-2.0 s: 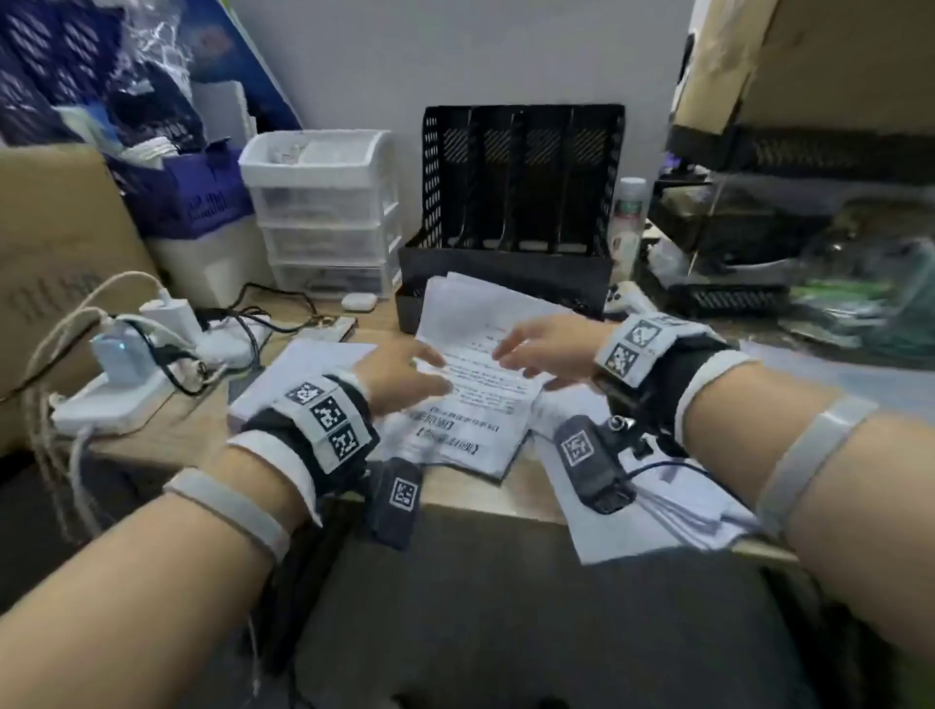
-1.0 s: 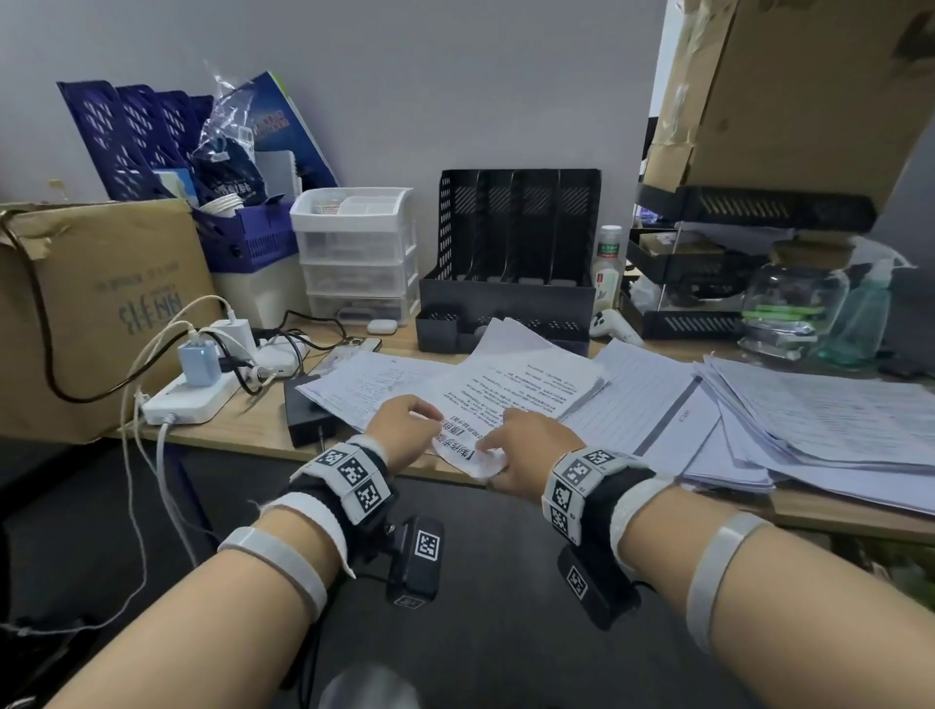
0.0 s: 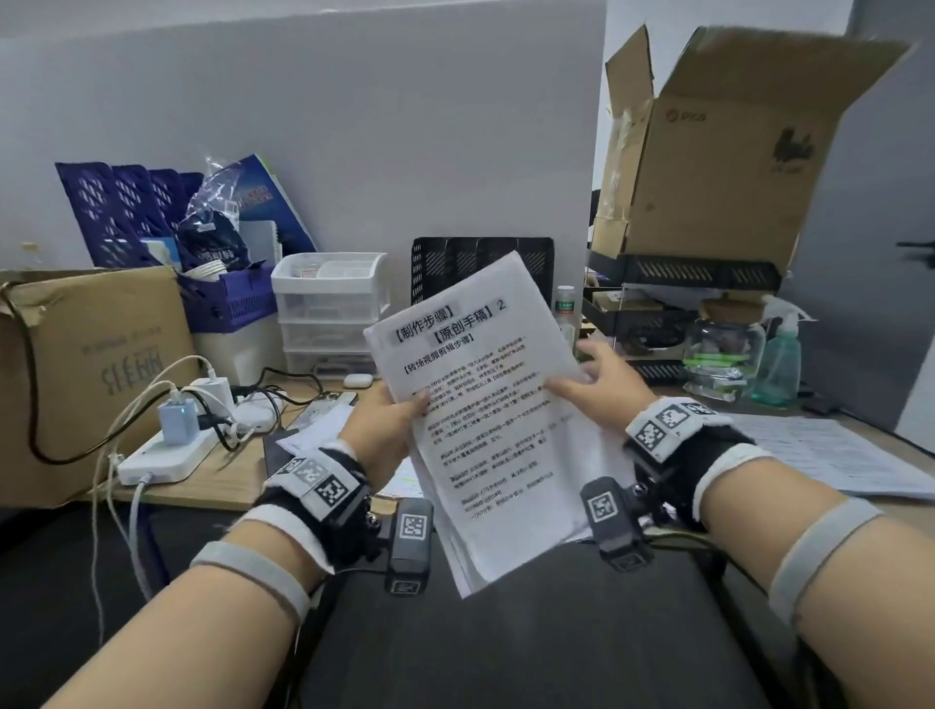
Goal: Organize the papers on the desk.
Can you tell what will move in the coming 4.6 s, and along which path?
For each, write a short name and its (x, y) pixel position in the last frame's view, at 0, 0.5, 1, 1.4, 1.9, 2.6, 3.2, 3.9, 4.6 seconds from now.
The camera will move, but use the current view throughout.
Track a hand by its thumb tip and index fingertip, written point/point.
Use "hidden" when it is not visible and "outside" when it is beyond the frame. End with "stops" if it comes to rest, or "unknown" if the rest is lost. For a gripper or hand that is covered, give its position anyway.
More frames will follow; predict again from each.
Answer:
printed paper stack with bold Chinese headings: (489, 417) (525, 387) (466, 330) (557, 327) (592, 339) (563, 348) (557, 352) (508, 345) (461, 337)
table form sheet with dark stripe: (566, 432) (566, 432) (566, 432) (566, 432) (566, 432) (566, 432) (566, 432) (603, 423) (672, 318)
bundle of handwritten pages: (825, 450) (825, 450) (825, 450) (825, 450) (763, 426) (793, 364) (808, 430) stops
left hand: (429, 396)/(436, 384) (484, 398)/(489, 385) (444, 358)/(448, 350) (531, 347)/(533, 339) (566, 357)/(566, 349) (537, 366)/(536, 358) (528, 366)/(529, 360) (479, 366)/(479, 358) (442, 352)/(432, 359)
right hand: (546, 384)/(567, 357) (590, 366)/(583, 374) (628, 441)/(620, 434) (727, 475)/(740, 449) (726, 461)/(724, 458) (837, 360)/(865, 393) (673, 510)/(653, 456) (613, 440)/(633, 455) (731, 330)/(730, 341)

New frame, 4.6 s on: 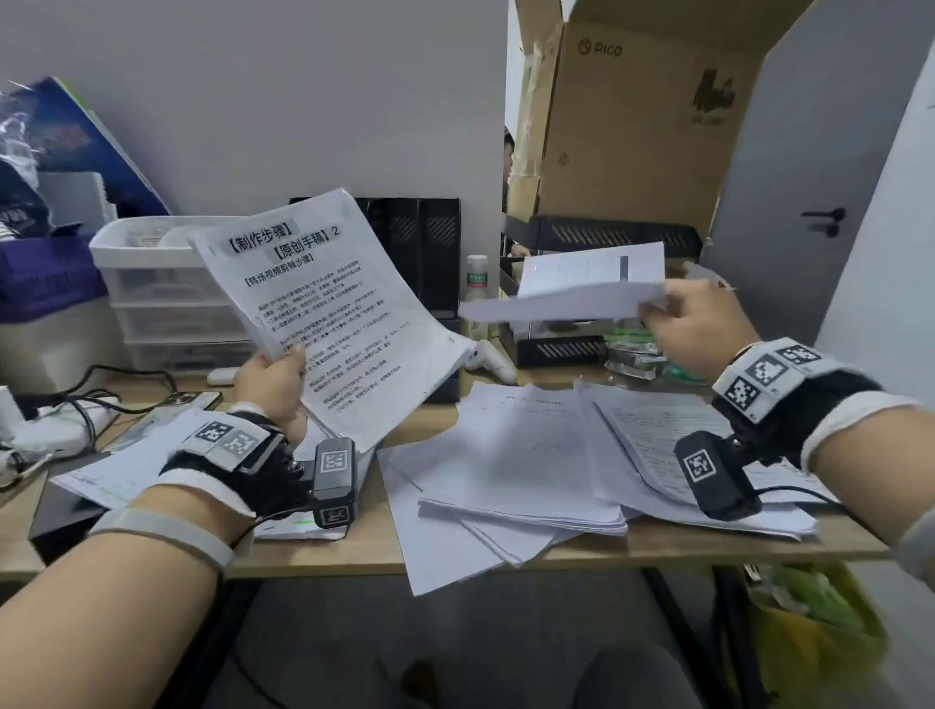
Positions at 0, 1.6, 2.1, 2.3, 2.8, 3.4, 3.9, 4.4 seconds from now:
printed paper stack with bold Chinese headings: (330, 319) (336, 346) (313, 343) (304, 341) (280, 338) (233, 354) (344, 379) (498, 509)
table form sheet with dark stripe: (573, 289) (645, 394) stops
printed paper bundle with warning triangle: (519, 460) (519, 460) (463, 482) (471, 465) (450, 484) (424, 484) (583, 347) (585, 356)
white cover sheet with sparse text: hidden (625, 348) (553, 394) stops
left hand: (302, 339)/(299, 348) (307, 371)/(310, 360) unknown
right hand: (647, 302)/(647, 315) (693, 366)/(713, 300) (536, 565)/(497, 489) (531, 472)/(545, 477) (507, 526)/(496, 477) (505, 501)/(478, 471) (652, 337)/(640, 340) (652, 359)/(627, 354)

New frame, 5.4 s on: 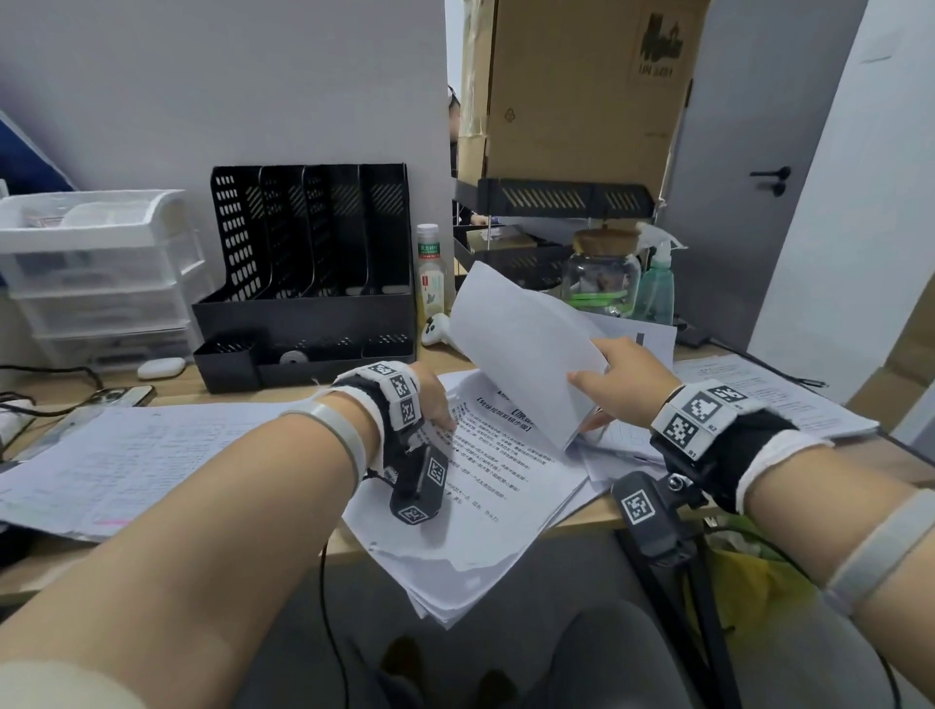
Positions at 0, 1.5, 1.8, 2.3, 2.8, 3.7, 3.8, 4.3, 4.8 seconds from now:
printed paper stack with bold Chinese headings: (475, 490) (79, 373) (162, 382) (239, 420) (279, 410) (243, 415) (230, 402) (180, 452) (208, 379)
printed paper bundle with warning triangle: (523, 348) hidden hidden hidden hidden hidden hidden hidden (416, 441)
white sheet with small title and paragraphs: hidden (255, 285) (309, 285) (426, 259) (356, 443) (334, 379) (354, 336) (183, 441) (216, 394)
left hand: (454, 431)/(434, 415) outside (77, 394)/(64, 379) (167, 406)/(158, 400) (229, 418)/(239, 406) (197, 427)/(215, 406) (176, 418)/(194, 394) (136, 422)/(177, 412) (122, 369)/(127, 349)
right hand: (571, 373)/(561, 363) (287, 344)/(322, 380) (316, 348)/(311, 348) (495, 212)/(494, 235) (429, 451)/(409, 468) (398, 358)/(410, 381) (375, 291)/(397, 319) (111, 426)/(161, 421) (243, 316)/(299, 266)

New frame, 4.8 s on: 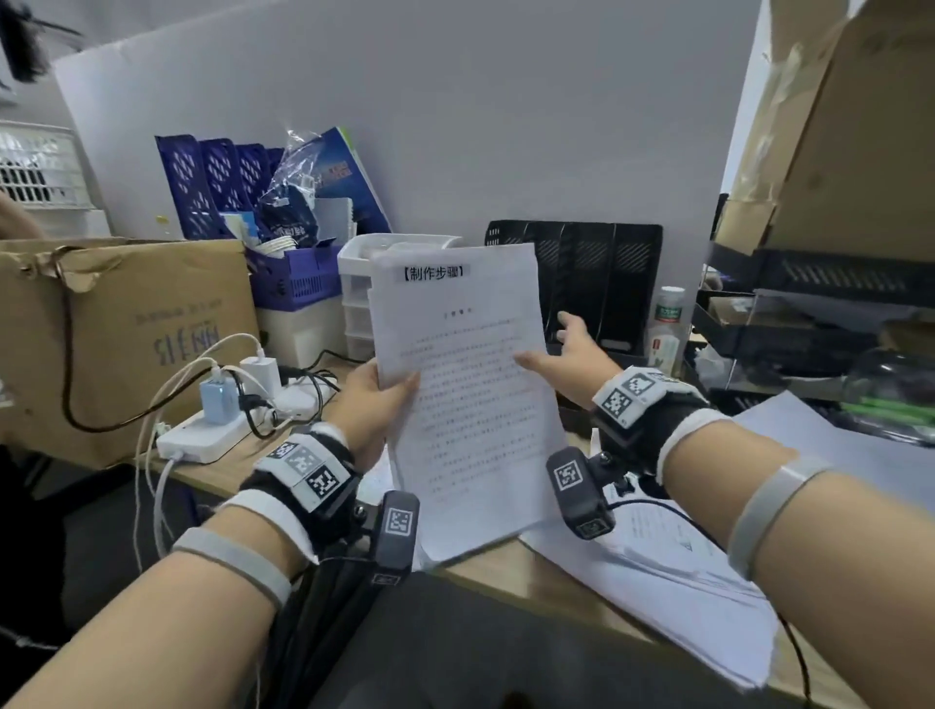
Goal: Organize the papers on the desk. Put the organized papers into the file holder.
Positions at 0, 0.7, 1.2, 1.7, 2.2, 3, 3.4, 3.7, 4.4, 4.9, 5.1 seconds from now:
printed paper stack with bold Chinese headings: (467, 402) (512, 368) (496, 312) (498, 334) (474, 260) (519, 210) (521, 223) (506, 239) (485, 274) (499, 285) (499, 285)
note sheets with colored highlights: (377, 479) (377, 479) (377, 479) (377, 479) (377, 479) (377, 479) (377, 479) (377, 479) (377, 479) (447, 418) (452, 447)
white sheet with small title and paragraphs: (470, 417) (510, 360) (495, 308) (498, 331) (478, 258) (515, 207) (517, 220) (503, 235) (482, 269) (496, 287) (496, 287)
left hand: (417, 380)/(421, 365) (472, 332)/(461, 326) (447, 285)/(440, 287) (477, 356)/(472, 359) (450, 292)/(455, 308) (480, 320)/(477, 251) (518, 306)/(507, 274) (478, 308)/(489, 288) (468, 315)/(464, 306) (435, 419)/(430, 418) (445, 427)/(443, 425)
right hand: (509, 357)/(556, 318) (549, 341)/(547, 331) (537, 322)/(526, 316) (538, 331)/(531, 341) (453, 252)/(492, 226) (507, 221)/(510, 214) (520, 228)/(509, 222) (494, 248)/(494, 242) (463, 301)/(472, 290) (513, 434)/(532, 434) (512, 447)/(527, 454)

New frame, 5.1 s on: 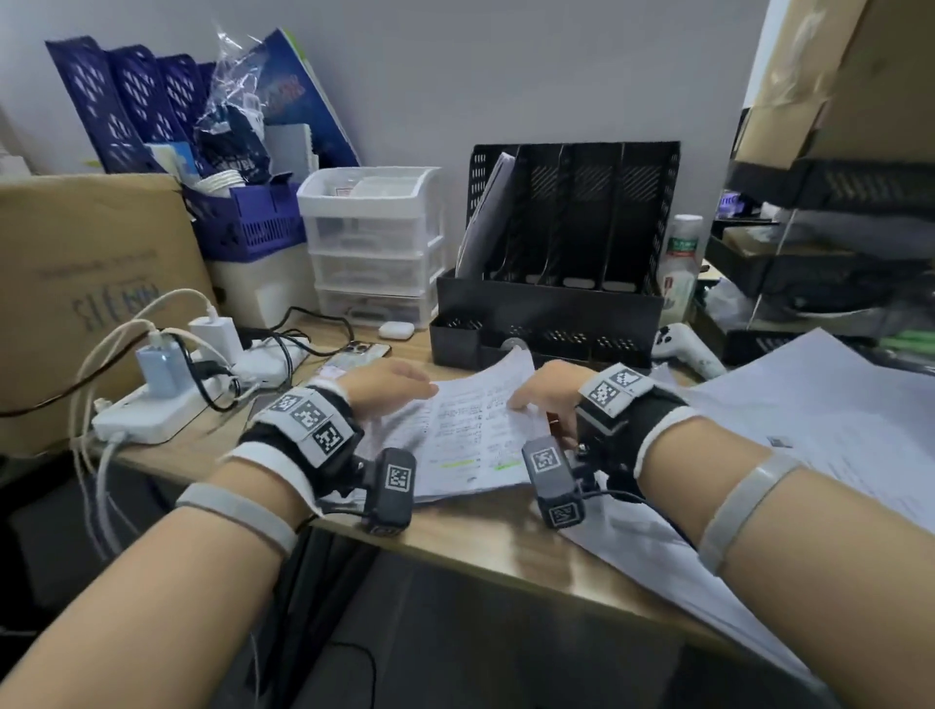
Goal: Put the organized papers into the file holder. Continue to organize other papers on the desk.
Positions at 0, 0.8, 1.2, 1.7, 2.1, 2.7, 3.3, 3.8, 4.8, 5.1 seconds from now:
note sheets with colored highlights: (453, 436) (820, 336) (760, 329) (723, 340) (735, 348) (752, 355) (777, 365) (769, 367) (805, 467) (770, 450)
table form sheet with dark stripe: hidden hidden outside outside outside outside outside outside (837, 420) (831, 410)
left hand: (435, 389)/(433, 387) (728, 347)/(737, 342) (758, 371)/(752, 349) (719, 380)/(734, 391) (733, 381)/(746, 389) (753, 387)/(779, 397) (772, 392)/(799, 394) (787, 406)/(806, 396) (808, 419)/(809, 428) (797, 419)/(797, 417)
right hand: (515, 408)/(532, 415) outside outside outside outside outside outside outside outside outside

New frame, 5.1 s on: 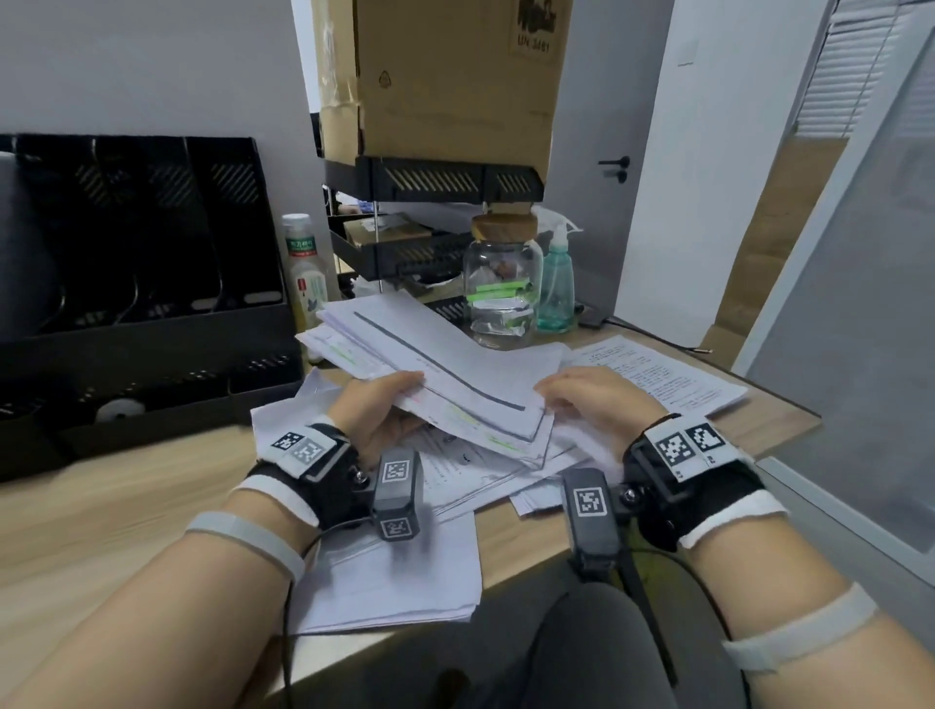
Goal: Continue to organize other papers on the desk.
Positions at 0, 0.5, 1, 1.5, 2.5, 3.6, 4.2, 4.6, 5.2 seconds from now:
note sheets with colored highlights: (431, 406) (396, 375) (466, 442) (467, 427) (491, 286) (512, 278) (511, 280) (537, 263) (523, 280)
table form sheet with dark stripe: (446, 363) (451, 328) (463, 331) (468, 313) (559, 273) (574, 271) (575, 272) (601, 258) (590, 272)
printed paper bundle with warning triangle: (467, 468) (467, 468) (391, 487) (389, 474) (244, 463) stops
white cover sheet with sparse text: hidden hidden hidden hidden (566, 408) (578, 409) (590, 403) (554, 335) (421, 278)
left hand: (424, 381)/(424, 379) (394, 352)/(408, 349) (313, 431)/(274, 412) (263, 451)/(276, 440) (482, 439)/(489, 391) (482, 410)/(486, 406) (488, 416)/(528, 407) (463, 334)/(456, 349) (336, 329)/(344, 309)
right hand: (539, 388)/(533, 393) (505, 330)/(499, 327) (518, 343)/(495, 320) (512, 322)/(506, 313) (585, 316)/(577, 309) (605, 322)/(585, 322) (605, 321)/(585, 323) (624, 315)/(607, 309) (617, 320)/(604, 315)

